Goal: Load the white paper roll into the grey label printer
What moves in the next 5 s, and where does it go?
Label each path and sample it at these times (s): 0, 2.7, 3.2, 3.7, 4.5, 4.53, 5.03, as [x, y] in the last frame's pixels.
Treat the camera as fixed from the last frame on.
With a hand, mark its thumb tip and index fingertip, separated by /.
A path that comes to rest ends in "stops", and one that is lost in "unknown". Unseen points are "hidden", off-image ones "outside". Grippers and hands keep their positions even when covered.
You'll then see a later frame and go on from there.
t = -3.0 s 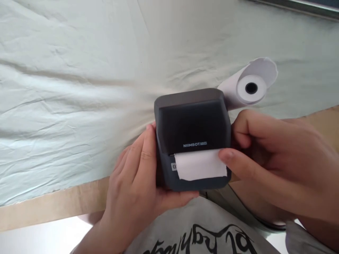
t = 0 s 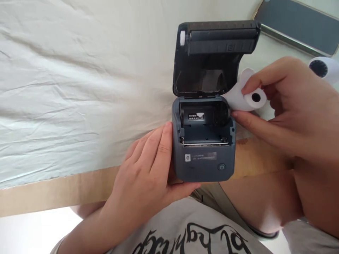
white paper roll with small core: [249, 97] [201, 133] [207, 139] [207, 147] [210, 161] stops
left hand: [203, 177]/[178, 114] [195, 175]/[198, 144] [174, 170]/[197, 152] [181, 170]/[174, 123] [193, 172]/[192, 140] [193, 172]/[192, 140] [203, 175]/[179, 118]
right hand: [236, 113]/[234, 100] [219, 163]/[228, 162] unknown

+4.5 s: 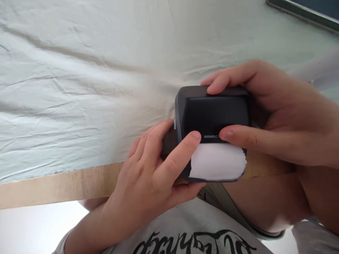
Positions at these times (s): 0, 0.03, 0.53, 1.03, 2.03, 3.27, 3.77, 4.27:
left hand: [198, 170]/[197, 136] [198, 170]/[197, 136] [208, 174]/[183, 112] [206, 174]/[185, 114] unknown
right hand: [216, 130]/[201, 99] [216, 129]/[201, 98] [217, 133]/[200, 95] [239, 107]/[216, 79] [248, 126]/[236, 68] [231, 150]/[213, 78] [229, 141]/[215, 78] unknown

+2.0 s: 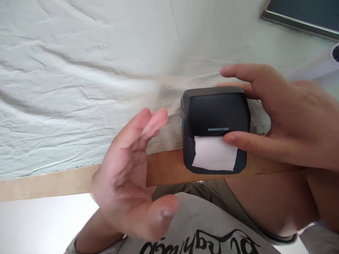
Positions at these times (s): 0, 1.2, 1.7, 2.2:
left hand: [163, 200]/[144, 97] [154, 161]/[162, 175] [186, 179]/[144, 205] [211, 184]/[187, 119]
right hand: [247, 122]/[235, 71] [231, 140]/[215, 81] [228, 131]/[216, 81] unknown

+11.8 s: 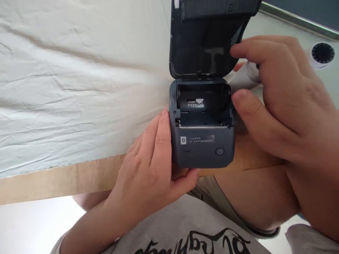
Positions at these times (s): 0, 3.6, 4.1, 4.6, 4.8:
white paper roll with small core: [246, 76] [202, 119] [208, 125] [210, 148] [211, 147]
left hand: [194, 160]/[179, 105] [183, 157]/[203, 133] [180, 164]/[201, 152] [198, 156]/[166, 111] [192, 151]/[167, 110]
right hand: [240, 89]/[225, 50] [199, 135]/[211, 138] unknown

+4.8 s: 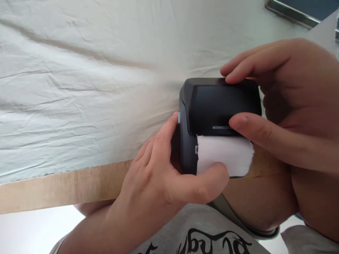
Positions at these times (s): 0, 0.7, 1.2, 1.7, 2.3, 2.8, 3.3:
grey label printer: [219, 126] [219, 127] [218, 129] [218, 127] [217, 126] [219, 129] [217, 134]
white paper roll with small core: [224, 154] [227, 155] [225, 154] [223, 155] [219, 150] [221, 142] [217, 124]
left hand: [201, 157]/[176, 113] [196, 164]/[203, 130] [195, 165]/[205, 129] [209, 166]/[191, 96] [206, 160]/[205, 97] [220, 173]/[201, 110] [220, 176]/[195, 111]
right hand: [227, 111]/[220, 89] [219, 128]/[207, 86] [225, 126]/[210, 84] [239, 141]/[225, 75] [239, 141]/[224, 67] [253, 102]/[249, 58] [224, 93]/[230, 97]

